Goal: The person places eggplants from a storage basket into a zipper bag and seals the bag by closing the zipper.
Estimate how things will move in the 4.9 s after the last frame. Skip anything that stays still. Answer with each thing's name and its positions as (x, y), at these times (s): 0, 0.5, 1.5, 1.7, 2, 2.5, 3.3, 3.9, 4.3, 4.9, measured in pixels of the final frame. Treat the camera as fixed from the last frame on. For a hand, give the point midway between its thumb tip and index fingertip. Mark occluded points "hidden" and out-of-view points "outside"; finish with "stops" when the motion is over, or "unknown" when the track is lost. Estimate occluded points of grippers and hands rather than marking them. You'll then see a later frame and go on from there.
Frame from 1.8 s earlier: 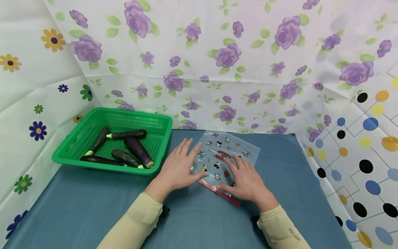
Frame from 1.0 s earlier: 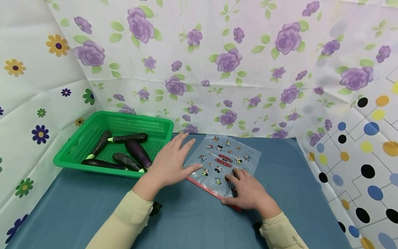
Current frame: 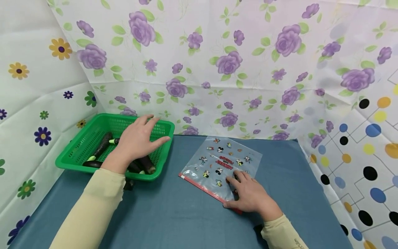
left hand: (162, 128) (149, 124) (148, 122) (147, 123) (142, 128) (137, 132) (135, 135) (135, 137) (133, 138) (133, 140)

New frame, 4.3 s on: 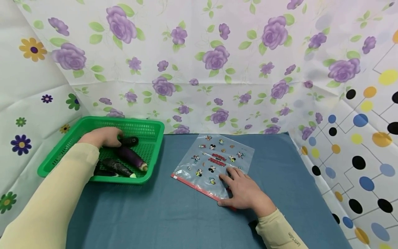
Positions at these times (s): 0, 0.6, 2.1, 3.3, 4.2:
slender dark eggplant: (122, 141) (121, 142) (123, 137) (127, 127) (129, 122)
left hand: (122, 140) (122, 142) (125, 137) (130, 127) (134, 120)

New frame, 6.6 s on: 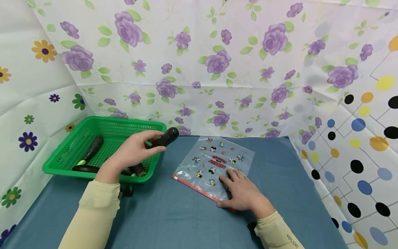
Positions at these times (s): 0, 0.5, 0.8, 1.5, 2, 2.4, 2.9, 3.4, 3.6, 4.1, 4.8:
slender dark eggplant: (159, 142) (166, 150) (166, 151) (165, 153) (167, 153) (171, 155) (180, 161) (184, 168) (186, 172) (190, 178) (190, 185)
left hand: (164, 141) (169, 149) unknown
right hand: (216, 187) (216, 188) (216, 192) (219, 196) (222, 197) (224, 198) (225, 195) (225, 191) stops

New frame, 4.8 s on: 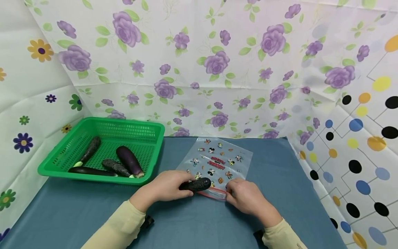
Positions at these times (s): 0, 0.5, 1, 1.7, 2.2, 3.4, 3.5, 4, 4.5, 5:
slender dark eggplant: (189, 186) (188, 185) (189, 187) (193, 190) (192, 188) (189, 183) (188, 183) (189, 182) (190, 178) (191, 178)
left hand: (193, 186) (192, 187) (193, 187) (195, 190) (193, 190) (189, 182) (188, 183) (186, 184) (188, 182) (186, 180)

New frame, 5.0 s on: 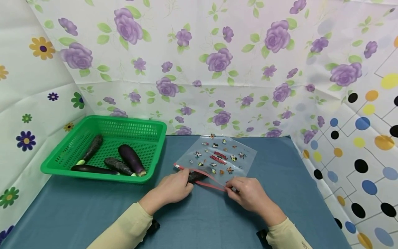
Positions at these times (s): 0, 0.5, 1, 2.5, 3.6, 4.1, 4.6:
slender dark eggplant: (193, 176) (196, 174) (198, 173) (207, 168) (206, 162) (205, 159) (205, 159)

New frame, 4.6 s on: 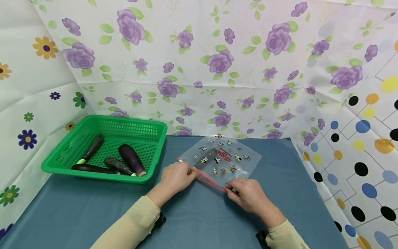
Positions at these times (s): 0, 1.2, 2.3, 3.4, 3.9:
left hand: (190, 174) (178, 153) (148, 129) (126, 125) (115, 125)

